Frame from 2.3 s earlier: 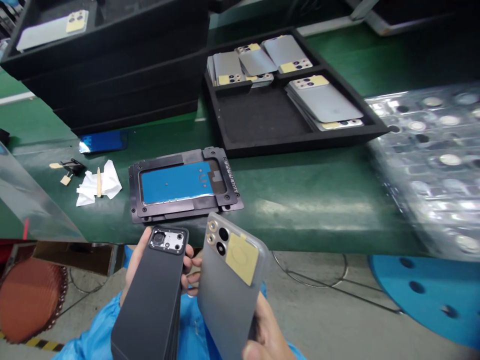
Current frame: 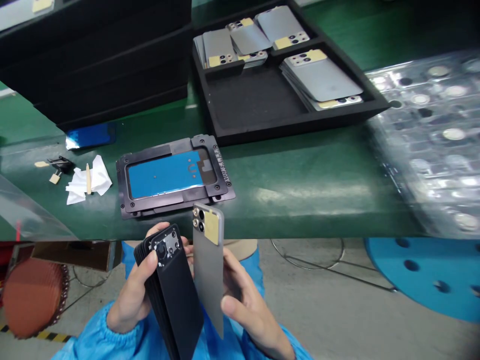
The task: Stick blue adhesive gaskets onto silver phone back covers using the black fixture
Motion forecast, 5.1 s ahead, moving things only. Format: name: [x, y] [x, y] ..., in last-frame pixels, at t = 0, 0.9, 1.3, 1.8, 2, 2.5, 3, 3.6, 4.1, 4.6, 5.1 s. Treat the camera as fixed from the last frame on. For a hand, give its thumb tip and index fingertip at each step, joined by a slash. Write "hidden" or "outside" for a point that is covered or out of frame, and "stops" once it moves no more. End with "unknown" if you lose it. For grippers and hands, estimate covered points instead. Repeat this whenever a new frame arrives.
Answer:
stack of black phone back covers: [171, 292] [168, 277] [167, 276] [140, 293] [141, 292] [143, 290] [142, 290] [144, 288] [142, 287] [136, 293] [164, 287]
silver phone back cover: [209, 266] hidden hidden [249, 273] [240, 268] [234, 266] [231, 266] [230, 267] [227, 267] [221, 273] [193, 283]
left hand: [155, 248]/[163, 224] [159, 250]/[159, 225] [145, 239]/[159, 222] [140, 226]/[169, 227] [147, 224]/[171, 224] [147, 222]/[173, 234] [157, 223]/[178, 233] [160, 222]/[184, 237] [153, 223]/[176, 241] [144, 228]/[173, 245] [141, 246]/[159, 226]
right hand: [222, 302]/[196, 247] [177, 302]/[179, 260] [179, 310]/[179, 269] [285, 324]/[223, 259] [273, 299]/[216, 252] [269, 296]/[214, 248] [261, 296]/[210, 246] [265, 302]/[202, 247] [269, 315]/[196, 253] [252, 320]/[194, 252] [191, 334]/[196, 274]

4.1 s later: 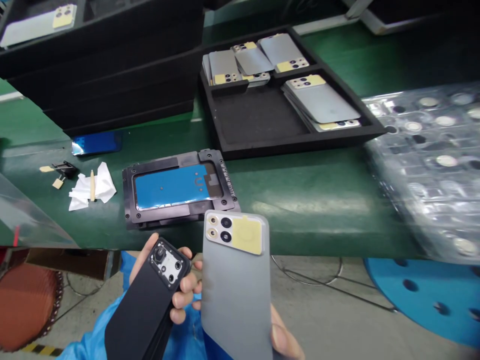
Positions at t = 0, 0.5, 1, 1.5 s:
stack of black phone back covers: [147, 302] [142, 309] [170, 303] [179, 286]
silver phone back cover: [236, 285] [230, 291] [199, 300] hidden
left hand: [159, 233]/[184, 255] [150, 239]/[181, 259] [149, 259]/[165, 238] [174, 266]/[174, 235]
right hand: [283, 341]/[203, 267] [266, 345]/[200, 266] [196, 355]/[203, 290] [187, 331]/[189, 275]

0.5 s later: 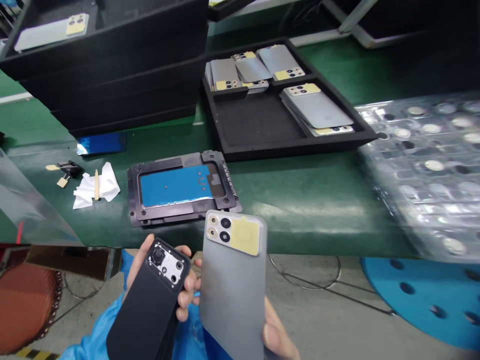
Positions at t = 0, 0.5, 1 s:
stack of black phone back covers: [149, 302] [175, 297] [183, 282]
silver phone back cover: [233, 285] [202, 295] hidden
left hand: [155, 235]/[186, 254] [155, 253]/[169, 235] [179, 260]/[177, 233]
right hand: [270, 334]/[204, 263] [200, 349]/[206, 286] [189, 328]/[192, 272]

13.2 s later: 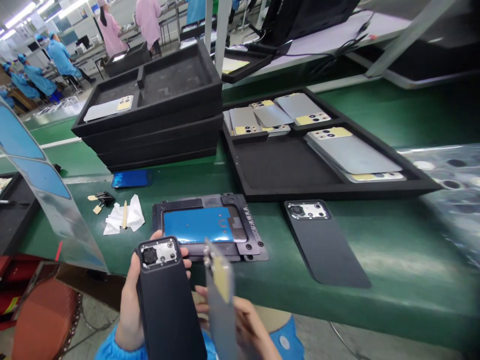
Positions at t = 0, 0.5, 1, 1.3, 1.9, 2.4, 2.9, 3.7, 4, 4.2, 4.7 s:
stack of black phone back covers: [169, 302] [147, 303] [142, 299] [154, 298] [145, 297] [141, 297] [140, 296] [150, 304] [148, 305] stops
silver phone back cover: hidden hidden hidden [255, 283] [293, 279] [296, 281] [293, 276] [296, 278] [295, 278] [294, 275] [292, 275]
left hand: [142, 250]/[160, 233] [146, 241]/[170, 233] [146, 238]/[170, 233] [151, 238]/[177, 238] [149, 239]/[172, 238] [148, 237]/[174, 235] [148, 237]/[170, 236] [148, 251]/[176, 257] [153, 246]/[178, 252] stops

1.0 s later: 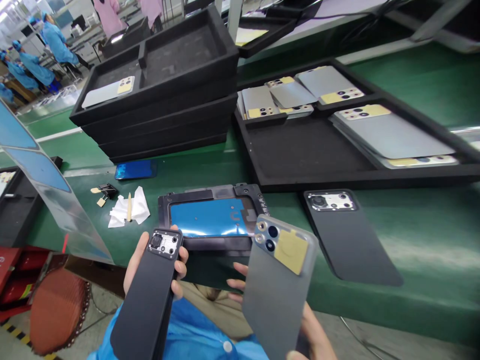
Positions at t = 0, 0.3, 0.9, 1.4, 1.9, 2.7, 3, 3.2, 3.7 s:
stack of black phone back covers: [149, 295] [161, 295] [151, 294] [147, 293] [146, 293] [157, 303] [154, 302] stops
silver phone back cover: hidden [270, 279] [314, 276] [318, 277] [314, 273] [318, 274] [318, 275] [317, 273] [315, 272]
left hand: [151, 232]/[176, 226] [156, 233]/[184, 232] [154, 234]/[179, 232] [153, 231]/[180, 228] [153, 231]/[176, 230] [154, 246]/[184, 253] [158, 241]/[185, 246] stops

